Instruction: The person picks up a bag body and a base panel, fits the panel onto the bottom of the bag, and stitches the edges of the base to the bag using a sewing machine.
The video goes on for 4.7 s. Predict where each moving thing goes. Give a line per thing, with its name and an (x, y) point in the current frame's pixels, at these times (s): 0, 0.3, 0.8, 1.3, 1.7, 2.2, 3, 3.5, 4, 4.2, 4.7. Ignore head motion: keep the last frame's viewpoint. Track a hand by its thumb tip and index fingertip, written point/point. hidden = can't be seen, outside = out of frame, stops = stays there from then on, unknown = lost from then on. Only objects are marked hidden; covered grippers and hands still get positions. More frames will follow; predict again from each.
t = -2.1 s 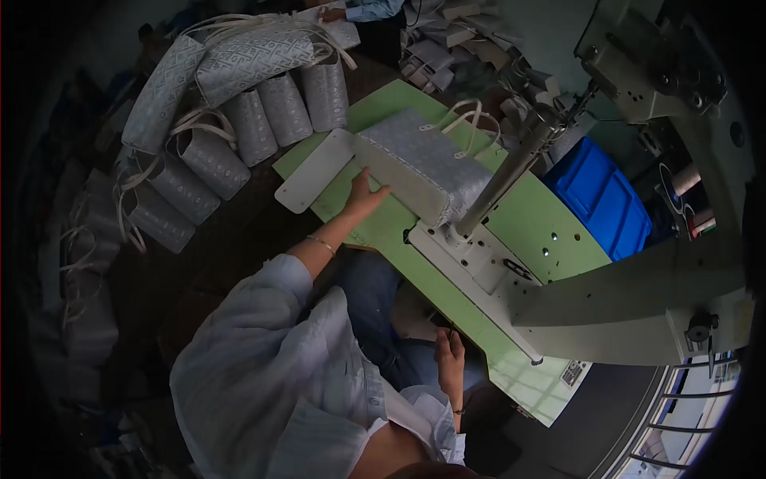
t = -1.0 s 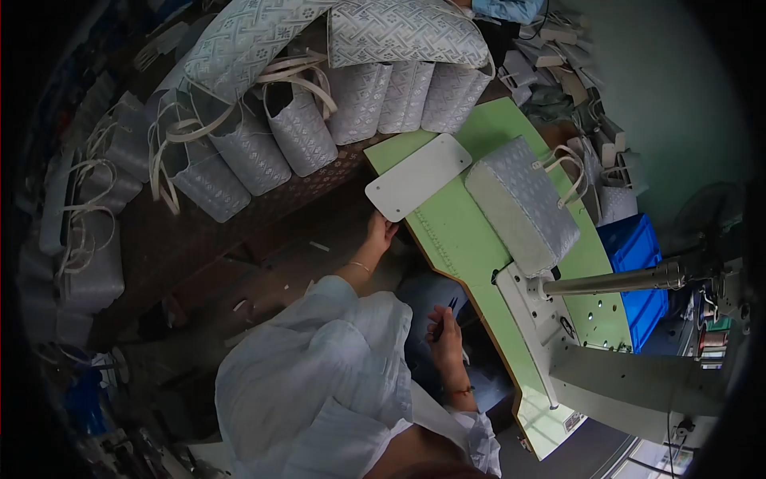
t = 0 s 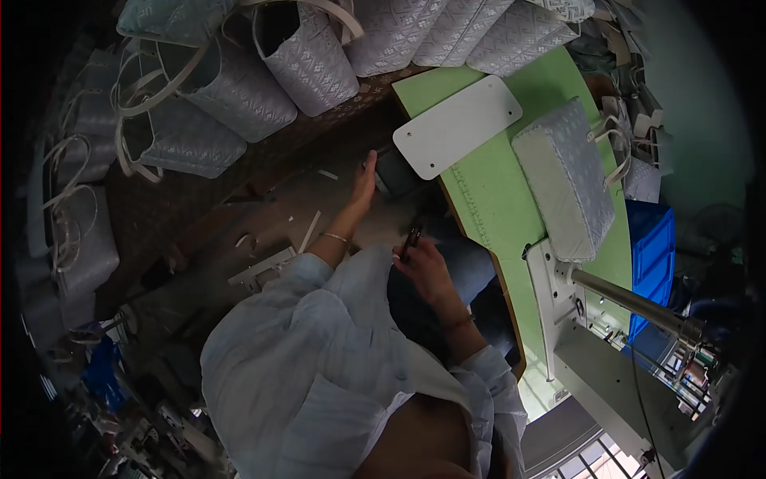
silver patterned tote bag with cream handles: (565, 180) (565, 180) (565, 180) (565, 180) (565, 180) (580, 179) (633, 178) hidden (132, 234) (139, 213) (139, 213)
small black thread snips: (412, 239) (397, 206) hidden hidden hidden hidden hidden hidden hidden hidden hidden
left hand: (371, 150)/(374, 159) (362, 159)/(369, 173) (397, 139)/(402, 142) (424, 138)/(433, 139) (494, 243)/(489, 225) (559, 154)/(527, 130) (617, 175)/(579, 107) unknown
right hand: (411, 249)/(407, 239) (397, 210)/(393, 203) (427, 227)/(425, 215) (549, 253)/(544, 249) (578, 260)/(564, 250) (599, 237)/(619, 242) (592, 274)/(614, 277) (512, 340)/(551, 309) (518, 319)/(533, 302) (502, 326)/(513, 311) (490, 359)/(493, 358)

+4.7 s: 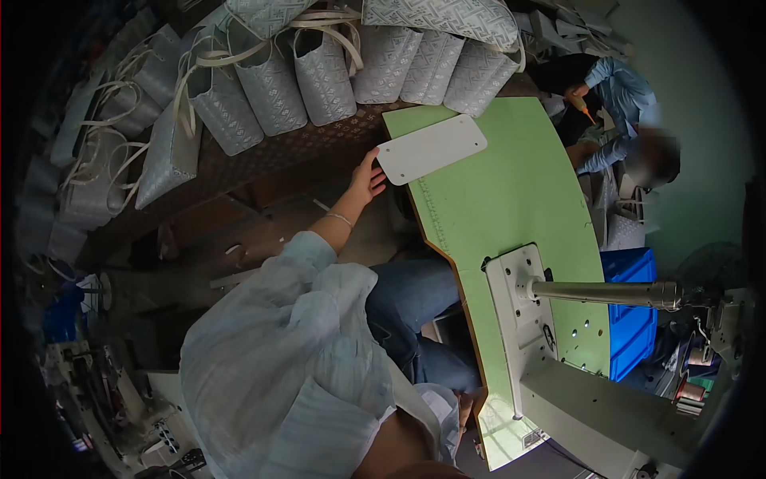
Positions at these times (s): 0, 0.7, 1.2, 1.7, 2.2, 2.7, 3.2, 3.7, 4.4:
cream base panel with metal studs: (432, 148) (431, 149) (396, 156) (94, 122) (150, 153) (142, 152) (140, 165) (140, 165) hidden
silver patterned tote bag with studded base: (263, 16) (263, 16) (263, 16) (263, 16) (263, 16) (263, 16) (263, 16) outside (544, 166)
left hand: (378, 150)/(371, 161) (387, 152)/(382, 149) (357, 151)/(353, 135) (92, 192)/(87, 182) (149, 171)/(150, 182) (158, 147)/(140, 180) outside outside (559, 158)/(566, 102)
right hand: (451, 394)/(456, 395) (450, 384)/(445, 396) (455, 372)/(456, 378) (422, 317)/(430, 314) (433, 331)/(439, 326) (433, 328)/(439, 326) (453, 357)/(456, 357) (443, 389)/(445, 390) (563, 326)/(591, 309)

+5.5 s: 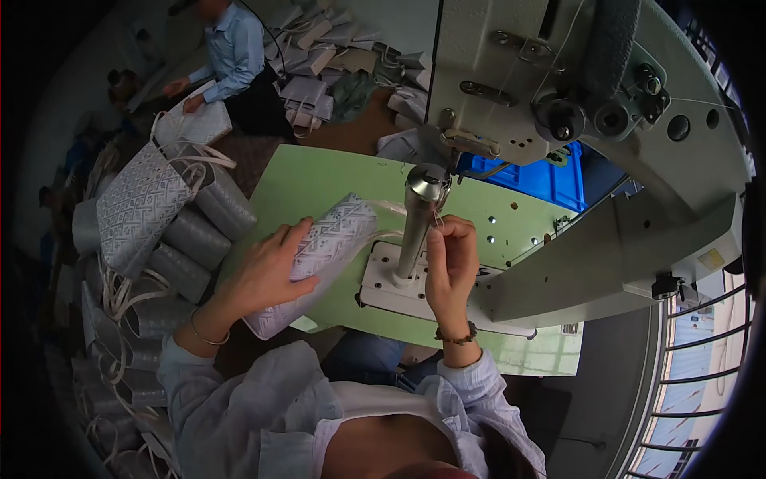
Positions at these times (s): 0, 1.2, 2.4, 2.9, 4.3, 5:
silver patterned tote bag with studded base: (314, 261) (279, 275) (374, 209) (364, 216) (344, 187) (329, 179)
left hand: (311, 281)/(307, 219) (247, 333)/(219, 303) (365, 249)/(424, 157) (372, 258)/(432, 174) (354, 226)/(431, 155) (346, 222)/(422, 162)
right hand: (431, 235)/(438, 230) (327, 238)/(324, 223) (467, 214)/(471, 208) (466, 196)/(466, 194) (483, 191)/(477, 166) (477, 166)/(468, 158)

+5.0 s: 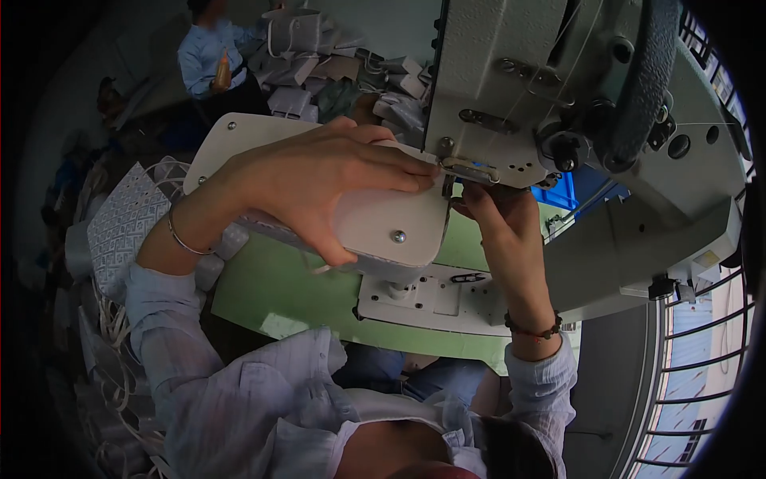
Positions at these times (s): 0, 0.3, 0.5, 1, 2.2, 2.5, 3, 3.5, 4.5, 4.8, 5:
silver patterned tote bag with studded base: (321, 206) (320, 208) (323, 207) (325, 204) (343, 206) (342, 206) (346, 212) (349, 224) (344, 220) (343, 230) (340, 234)
left hand: (342, 248)/(415, 183) (341, 249)/(414, 181) (342, 251)/(414, 184) (341, 255)/(409, 184) (369, 225)/(431, 160) (388, 231)/(443, 172) (387, 229)/(436, 184) (385, 220)/(437, 176) (383, 226)/(438, 176) (382, 232)/(439, 168) (388, 235)/(428, 166)
right hand: (471, 185)/(461, 176) (449, 232)/(465, 194) (416, 265)/(446, 197) (419, 258)/(451, 190) (426, 229)/(446, 183) (414, 224)/(438, 177) (416, 207)/(428, 175) (410, 206)/(430, 172) (405, 206)/(421, 178) stops

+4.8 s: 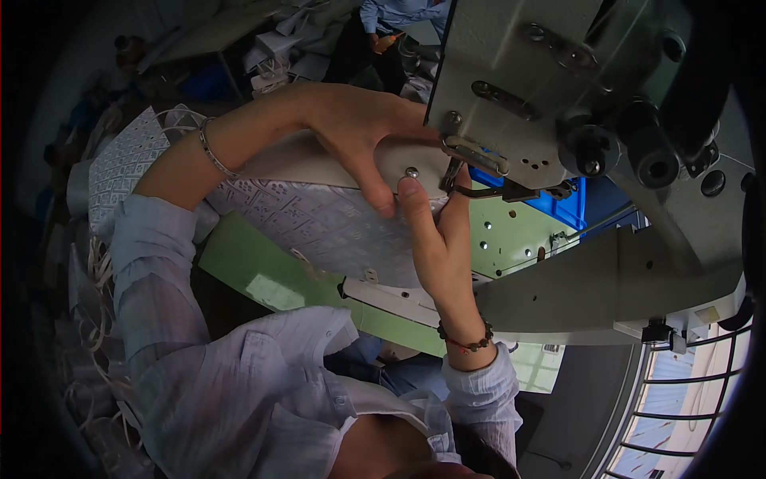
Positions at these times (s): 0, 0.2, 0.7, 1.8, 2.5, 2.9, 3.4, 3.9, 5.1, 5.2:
silver patterned tote bag with studded base: (333, 201) (329, 206) (316, 237) (337, 318) (331, 296) (348, 292) (333, 271) (333, 292) (339, 267) (340, 262)
left hand: (374, 211)/(449, 155) (379, 216)/(438, 151) (399, 224)/(414, 133) (384, 243)/(356, 140) (309, 340)/(291, 303) unknown
right hand: (410, 183)/(430, 159) (408, 183)/(424, 162) (419, 192)/(421, 158) (427, 261)/(458, 195) (425, 260)/(453, 197) (437, 257)/(462, 195) unknown

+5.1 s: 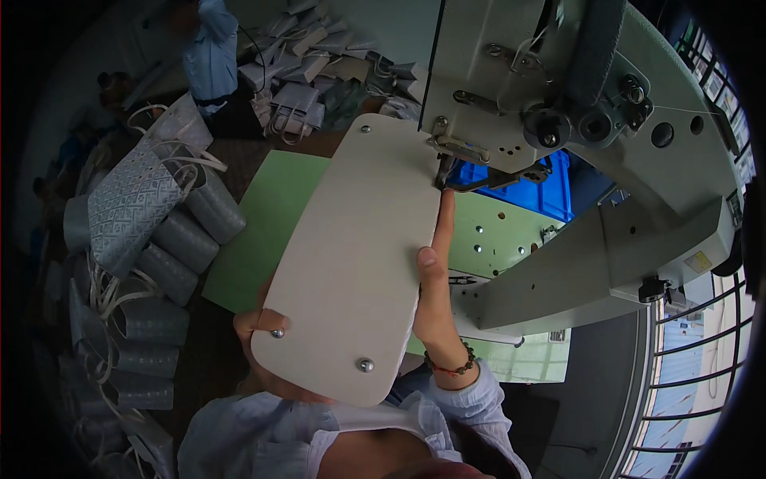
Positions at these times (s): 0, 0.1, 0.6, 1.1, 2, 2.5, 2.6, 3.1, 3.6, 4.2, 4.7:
silver patterned tote bag with studded base: (353, 261) (354, 257) (362, 233) (370, 210) (379, 178) (385, 169) (386, 167) (385, 164) (386, 174) (387, 191) (377, 185)
left hand: (343, 391)/(286, 320) (349, 385)/(291, 312) (355, 358)/(304, 280) (360, 328)/(312, 240) (376, 270)/(337, 183) (384, 237)/(347, 162) (387, 231)/(349, 160) (387, 227)/(353, 154) (380, 213)/(395, 134) (381, 219)/(445, 172) (384, 217)/(406, 140)
right hand: (425, 252)/(445, 190) (426, 252)/(445, 190) (428, 250)/(445, 193) (425, 250)/(445, 193) (397, 232)/(450, 173) (406, 199)/(447, 156) (407, 196)/(437, 157) (409, 191)/(429, 161) (394, 193)/(427, 158) (397, 194)/(426, 163) (417, 189)/(444, 166)

